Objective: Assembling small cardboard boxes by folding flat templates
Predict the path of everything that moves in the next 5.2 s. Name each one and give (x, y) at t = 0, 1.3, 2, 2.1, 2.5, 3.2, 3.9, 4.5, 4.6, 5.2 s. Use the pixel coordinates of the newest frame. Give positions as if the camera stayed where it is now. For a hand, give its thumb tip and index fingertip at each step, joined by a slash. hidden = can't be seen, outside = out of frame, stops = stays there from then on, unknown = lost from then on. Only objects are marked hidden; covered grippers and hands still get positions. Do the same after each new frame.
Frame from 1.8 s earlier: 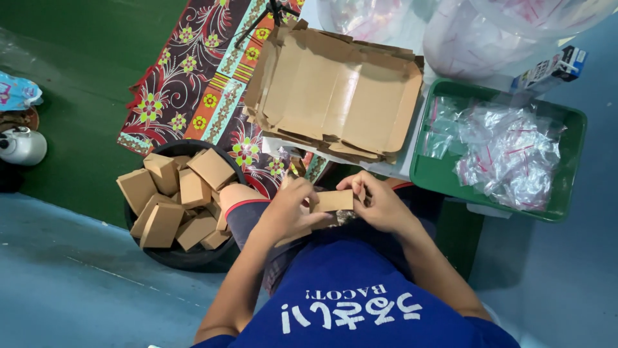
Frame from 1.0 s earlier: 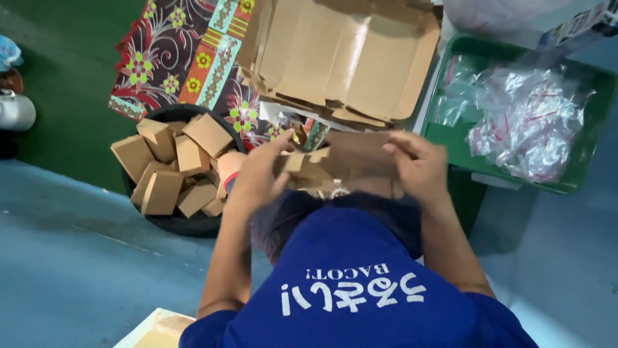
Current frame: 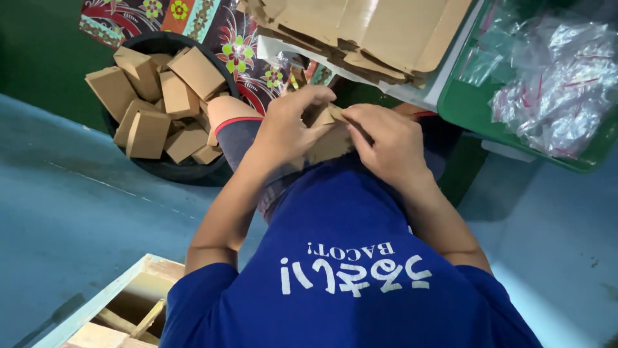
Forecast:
brown cardboard box: (330, 133) (331, 125) (346, 133) (343, 132) (316, 128) outside outside stops
brown cardboard box: (197, 72) (197, 72) (197, 72) (197, 72) (197, 72) (197, 72) (197, 72) (197, 72) (197, 72) (180, 65)
left hand: (333, 122)/(334, 97) (319, 119)/(325, 100) (326, 126)/(322, 113) (317, 123)/(316, 114) (283, 100)/(281, 95) (286, 114)/(284, 80) (216, 110)/(217, 112) (204, 78)/(189, 82) (205, 72)/(191, 79) (187, 74)/(179, 83)
right hand: (345, 122)/(342, 110) (362, 114)/(353, 102) (378, 112)/(370, 110) (384, 111)/(377, 106) (389, 109)/(383, 97) (448, 21)/outside (337, 145)/(336, 135) (340, 139)/(342, 137) (341, 140)/(343, 137) (329, 142)/(332, 141)

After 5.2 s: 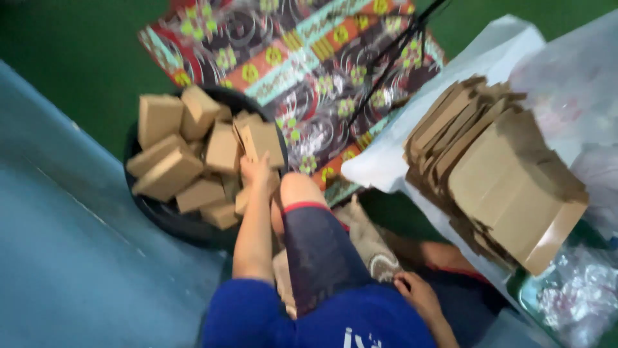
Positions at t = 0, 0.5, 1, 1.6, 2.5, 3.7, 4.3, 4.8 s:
brown cardboard box: (261, 143) (362, 219) (474, 292) (522, 275) (549, 311) (512, 319) (501, 311) (466, 314)
left hand: (267, 155)/(251, 157) (356, 250)/(333, 233) (458, 310)/(489, 306) (486, 323)/(527, 307) (551, 317)/(586, 312) (524, 304)/(527, 300) (485, 282)/(506, 278) (438, 295)/(449, 292)
right hand: (395, 282)/(392, 280) (420, 269)/(395, 250) (509, 333)/(476, 268) (512, 320)/(535, 286) (561, 322)/(588, 297) (544, 317)/(540, 304) (567, 325)/(551, 320) (486, 344)/(496, 299)

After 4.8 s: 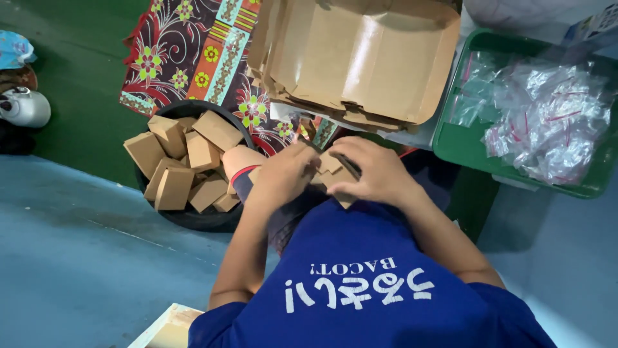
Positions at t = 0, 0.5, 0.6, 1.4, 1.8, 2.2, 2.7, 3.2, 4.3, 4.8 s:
brown cardboard box: (333, 176) (319, 181) (319, 178) (350, 142) (345, 141) (337, 152) (346, 150) (337, 155) (362, 140) (336, 154)
left hand: (313, 172)/(312, 165) (314, 175)/(325, 169) (315, 172)/(321, 163) (338, 140)/(343, 132) (339, 147)/(334, 148) (337, 165)/(333, 150) (311, 151)/(319, 123) (262, 146)/(268, 134) (308, 152)/(292, 115) (304, 155)/(308, 136)
right hand: (327, 191)/(333, 151) (336, 183)/(329, 155) (334, 176)/(331, 150) (371, 149)/(365, 129) (364, 146)/(355, 140) (349, 145)/(345, 150) (360, 146)/(356, 142) (383, 140)/(388, 131) (395, 123)/(403, 102) (358, 177)/(413, 139)

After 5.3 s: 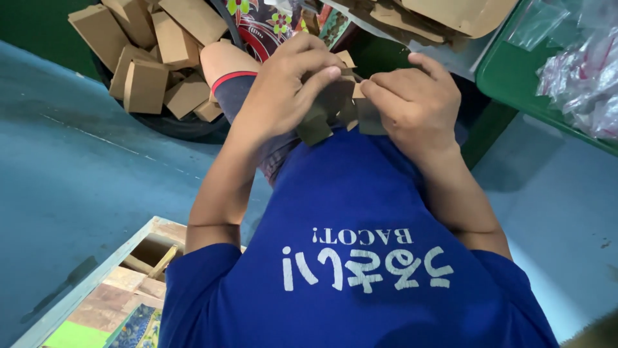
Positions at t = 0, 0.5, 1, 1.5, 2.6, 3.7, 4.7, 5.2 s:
brown cardboard box: (343, 99) (345, 100) (357, 83) (346, 93) (347, 94) (331, 108) (330, 110) (334, 103)
left hand: (336, 67)/(344, 69) (347, 57)/(355, 56) (315, 71)/(312, 23) (343, 73)/(342, 56) (334, 60)/(334, 62) (329, 62)/(324, 60) (329, 60)/(332, 49) (328, 33)/(331, 24)
right hand: (373, 75)/(367, 91) (355, 79)/(359, 73) (423, 60)/(417, 64) (395, 62)/(385, 67) (384, 68)/(376, 79) (351, 71)/(340, 72) (342, 59)/(337, 62) (339, 59)/(338, 55)

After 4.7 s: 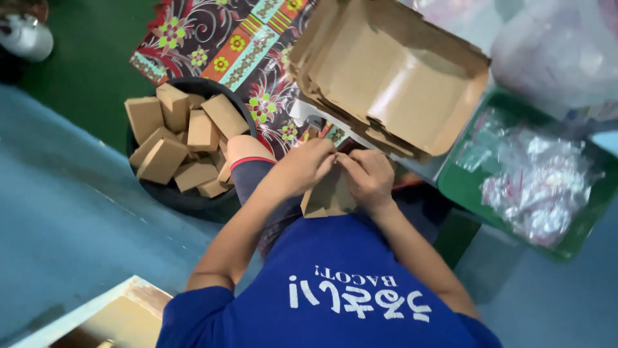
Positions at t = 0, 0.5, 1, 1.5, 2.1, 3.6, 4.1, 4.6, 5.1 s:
brown cardboard box: (330, 191) (341, 184) (360, 164) (359, 149) (349, 147) hidden hidden (395, 82) (395, 82)
brown cardboard box: (226, 170) (226, 170) (226, 170) (226, 170) (226, 170) (226, 170) (234, 150) (217, 156) (189, 129)
left hand: (333, 157)/(335, 151) (334, 141)/(336, 136) (301, 165)/(319, 148) (295, 128)/(295, 128) (292, 108)/(285, 124) (235, 185)/(231, 182) (244, 173)/(232, 165) (213, 172)/(214, 173) (204, 169)/(188, 159)
right hand: (344, 156)/(340, 158) (341, 157)/(340, 155) (402, 144)/(404, 144) (417, 136)/(424, 140) (403, 172)/(412, 173) unknown

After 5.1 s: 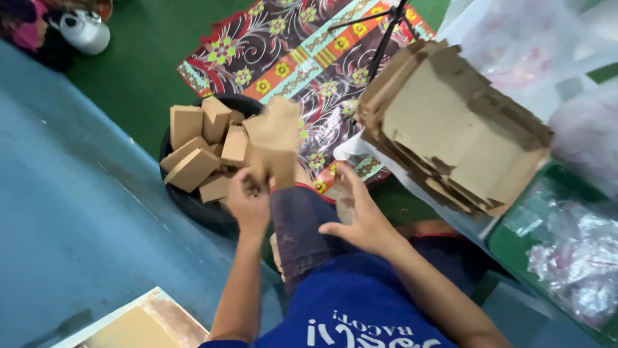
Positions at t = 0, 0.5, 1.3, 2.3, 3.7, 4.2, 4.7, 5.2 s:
brown cardboard box: (272, 143) (485, 216) (414, 248) (423, 250) (442, 244) (437, 252) (450, 250) (448, 245)
left hand: (262, 182)/(252, 170) (358, 209)/(351, 189) (371, 212)/(387, 204) (377, 242)/(364, 223) (387, 215)/(409, 194) (376, 229)/(402, 214) (375, 225)/(400, 216) (388, 215)/(397, 217)
right hand: (320, 228)/(344, 163) (450, 234)/(506, 214) (398, 233)/(392, 209) (405, 233)/(417, 237) (429, 220)/(435, 208) (413, 235)/(421, 220) (405, 255)/(431, 235) (432, 225)/(434, 227)

